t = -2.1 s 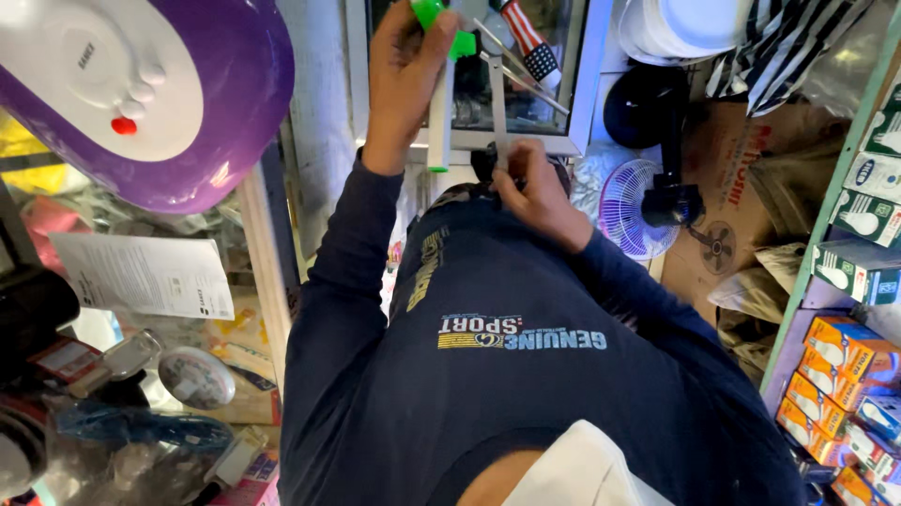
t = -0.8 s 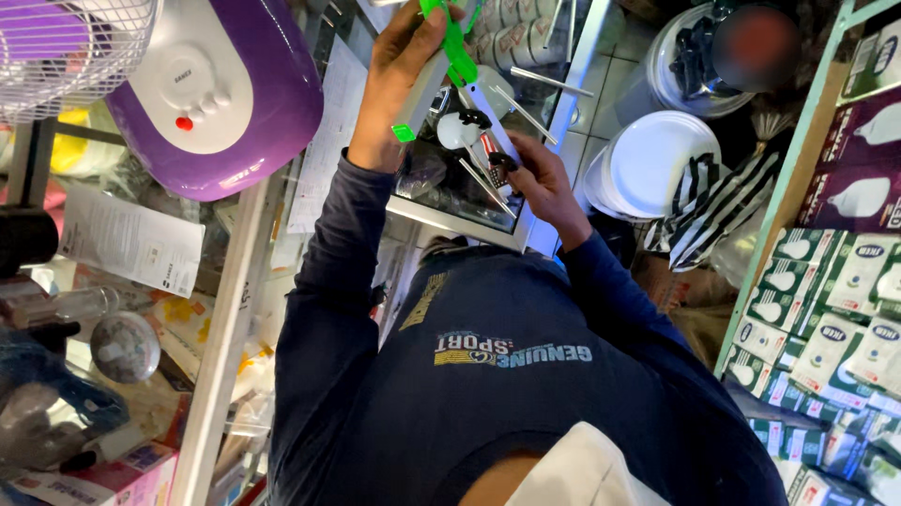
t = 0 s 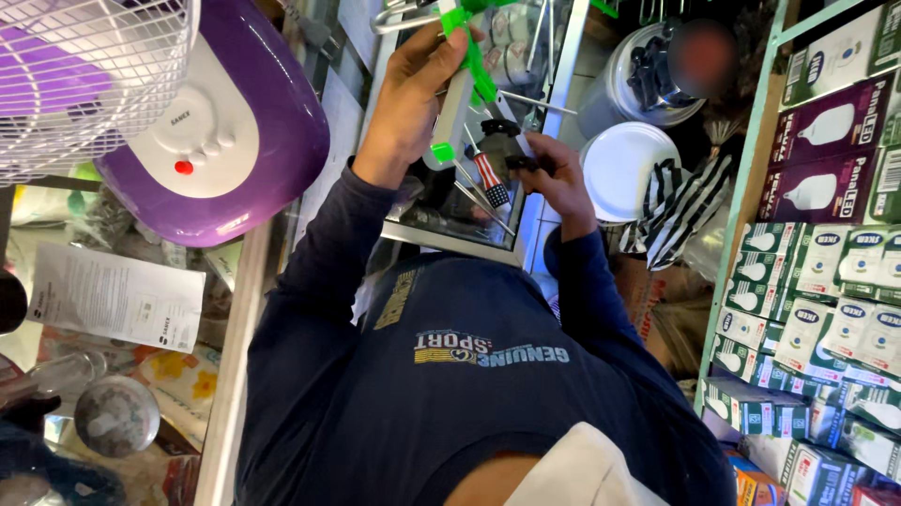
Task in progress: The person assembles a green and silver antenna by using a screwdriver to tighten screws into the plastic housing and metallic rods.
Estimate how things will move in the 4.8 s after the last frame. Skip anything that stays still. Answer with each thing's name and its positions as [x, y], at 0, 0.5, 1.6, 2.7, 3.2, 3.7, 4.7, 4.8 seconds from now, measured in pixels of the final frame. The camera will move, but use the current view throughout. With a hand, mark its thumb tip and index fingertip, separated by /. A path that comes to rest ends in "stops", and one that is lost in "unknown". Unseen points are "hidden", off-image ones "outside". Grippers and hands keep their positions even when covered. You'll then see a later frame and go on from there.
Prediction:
green and silver antenna body: [465, 42] [462, 29] [446, 33] [447, 45] [477, 38] outside outside outside
silver bar with black clips: [520, 141] [492, 158] [504, 153] [503, 159] [520, 153] [522, 131] [559, 128] [558, 128]
left hand: [455, 41]/[478, 36] [453, 31]/[475, 29] [427, 31]/[467, 33] [421, 37]/[471, 42] [478, 83]/[498, 18] [504, 30]/outside [525, 55]/outside [524, 56]/outside
right hand: [522, 173]/[518, 141] [492, 184]/[490, 144] [509, 181]/[512, 140] [502, 179]/[496, 142] [520, 164]/[518, 121] [522, 135]/[524, 96] [564, 129]/[553, 84] [563, 129]/[552, 84]

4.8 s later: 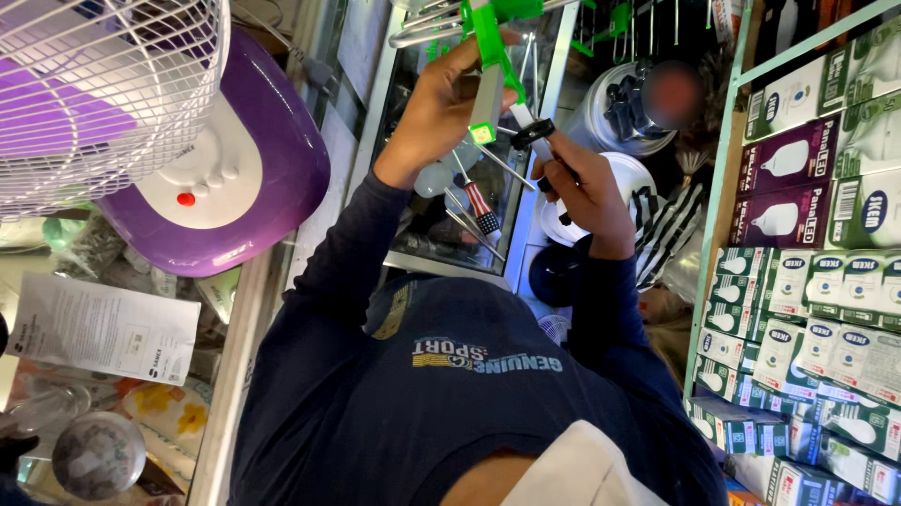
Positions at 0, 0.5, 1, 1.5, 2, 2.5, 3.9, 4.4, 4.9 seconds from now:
green and silver antenna body: [490, 42] [483, 41] [487, 47] [485, 59] [474, 74] [472, 87] [464, 109] stops
silver bar with black clips: [546, 166] [515, 167] [513, 167] [513, 178] [506, 176] [499, 182] [498, 197] [505, 198] [504, 192]
left hand: [513, 101]/[515, 40] [509, 89]/[508, 34] [510, 95]/[511, 41] [510, 100]/[510, 49] [497, 111]/[497, 61] [494, 114]/[491, 69] [483, 130]/[481, 90] [486, 133]/[485, 93] [478, 134]/[476, 92]
right hand: [550, 166]/[539, 125] [514, 170]/[516, 133] [508, 168]/[516, 131] [513, 154]/[511, 115] [507, 154]/[493, 126] [505, 133]/[483, 127] [494, 145]/[469, 131] [493, 147]/[468, 129] [493, 147]/[470, 135]

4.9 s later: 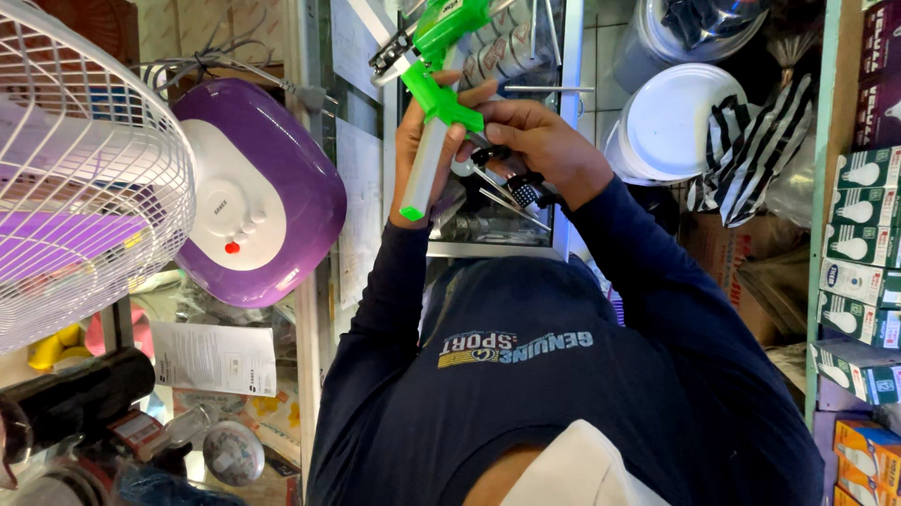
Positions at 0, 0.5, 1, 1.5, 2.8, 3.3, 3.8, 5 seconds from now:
green and silver antenna body: [439, 104] [438, 108] [444, 110] [451, 118] [533, 139] [532, 135] [529, 140] [522, 137]
silver bar with black clips: [512, 171] [517, 173] [520, 174] [533, 171] [613, 168] [600, 163] [589, 168] [585, 170]
left hand: [461, 124]/[454, 76] [460, 126]/[453, 76] [468, 127]/[458, 77] [479, 143]/[468, 93] [551, 156]/[544, 113] [557, 155]/[545, 108] [549, 160]/[543, 125] [542, 159]/[533, 115]
right hand: [488, 127]/[463, 121] [486, 126]/[464, 128] [495, 122]/[470, 105] [491, 121]/[479, 144] [565, 132]/[553, 163] [564, 134]/[554, 163] [561, 139]/[546, 163] [556, 137]/[530, 146]

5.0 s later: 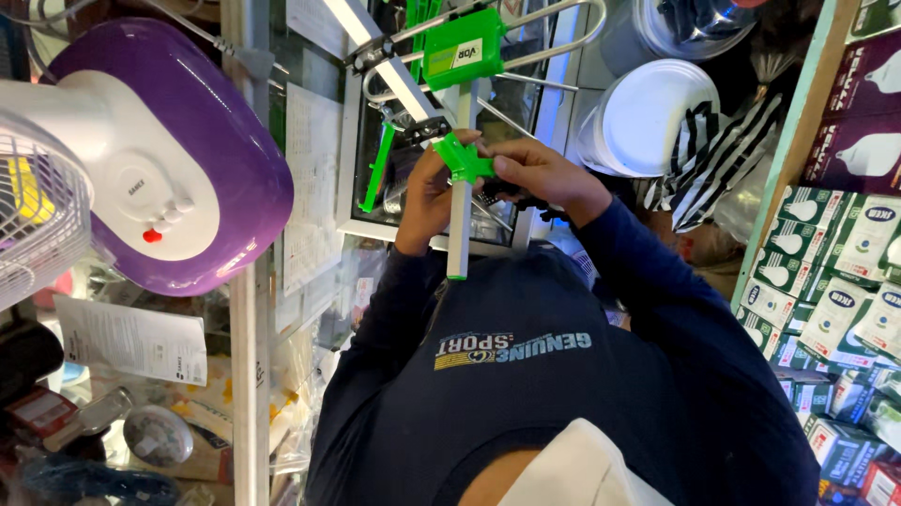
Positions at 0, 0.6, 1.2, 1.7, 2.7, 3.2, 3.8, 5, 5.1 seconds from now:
green and silver antenna body: [462, 159] [461, 155] [470, 117] [472, 117] [459, 122] [449, 120] [442, 127] outside outside
silver bar with black clips: [524, 197] [521, 194] [539, 180] [540, 172] [537, 172] [530, 173] [523, 178] outside outside
left hand: [481, 183]/[474, 138] [484, 176]/[472, 127] [485, 141]/[470, 79] [488, 142]/[471, 88] [481, 140]/[461, 89] [477, 134]/[455, 91] [461, 143]/[446, 96] outside outside
right hand: [497, 161]/[472, 163] [496, 154]/[472, 161] [516, 144]/[485, 121] [513, 129]/[482, 130] [501, 138]/[478, 144] [500, 144]/[482, 133] [488, 147]/[460, 128] outside outside

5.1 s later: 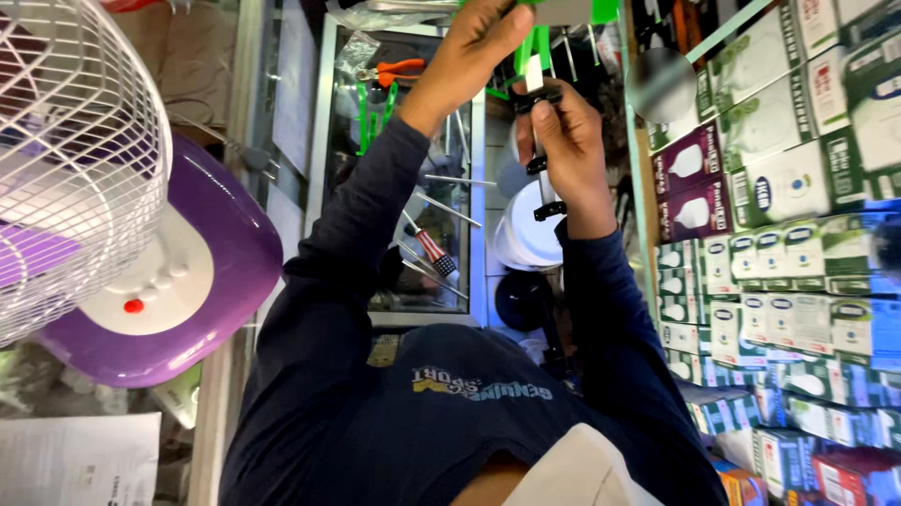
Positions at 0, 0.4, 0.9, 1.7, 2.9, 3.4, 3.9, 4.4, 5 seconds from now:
green and silver antenna body: [532, 11] outside outside [616, 3] [612, 16] [615, 23] [600, 23] [591, 36] [602, 39]
silver bar with black clips: [541, 148] [572, 129] [582, 119] [588, 125] [591, 130] [598, 130] [587, 138] [610, 97] [611, 100]
left hand: [522, 18]/[537, 23] outside/[573, 14] outside [592, 6]/[595, 10] [597, 20]/[605, 19] [603, 31]/[610, 9] [594, 34]/[597, 15] [597, 45]/[595, 26] [605, 52]/[598, 35]
right hand: [539, 102]/[518, 91] [588, 79]/[571, 56] [600, 72]/[623, 15] [611, 76]/[620, 27] [616, 79]/[622, 33] [626, 78]/[626, 34] [575, 85]/[610, 43] [592, 70]/[620, 52] [597, 74]/[625, 55]

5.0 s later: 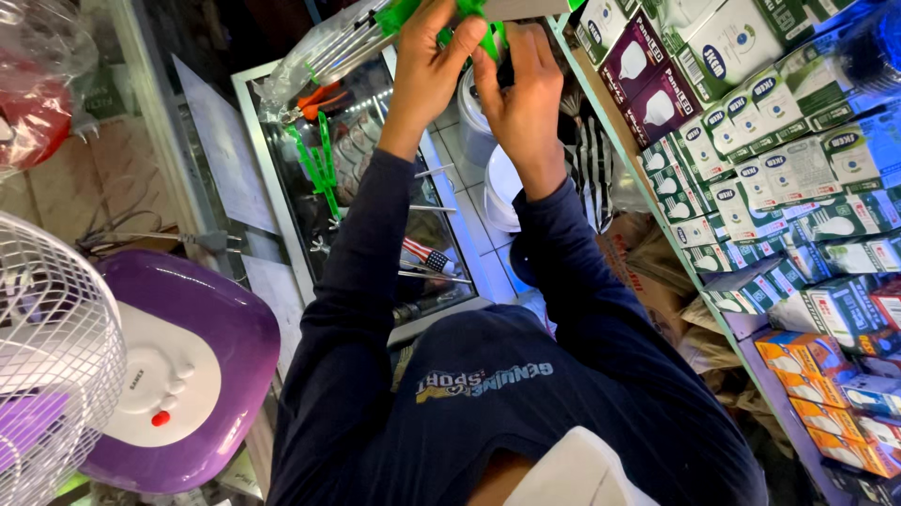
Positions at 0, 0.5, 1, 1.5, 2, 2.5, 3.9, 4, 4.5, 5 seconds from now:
green and silver antenna body: [474, 10] [475, 10] [473, 14] [477, 18] [453, 70] [439, 263] [482, 335] [473, 338] [447, 342] [461, 338]
silver bar with black clips: [504, 70] [503, 71] [503, 76] [507, 72] [500, 175] [493, 266] [553, 277] [549, 279] [515, 284] [538, 272]
left hand: [482, 23]/[471, 7] [486, 24]/[472, 21] [484, 31]/[470, 23] [488, 27]/[476, 13] [468, 99]/[462, 62] [447, 293]/[443, 232] [500, 349]/[501, 336] [488, 352]/[494, 342] [462, 359]/[468, 341] [477, 355]/[478, 330]
right hand: [479, 50]/[498, 21] [480, 53]/[495, 29] [478, 54]/[498, 47] [476, 62]/[501, 37] [469, 113]/[484, 90] [466, 290]/[459, 262] [519, 332]/[504, 315] [509, 337]/[494, 320] [482, 333]/[471, 304] [522, 307]/[502, 296]

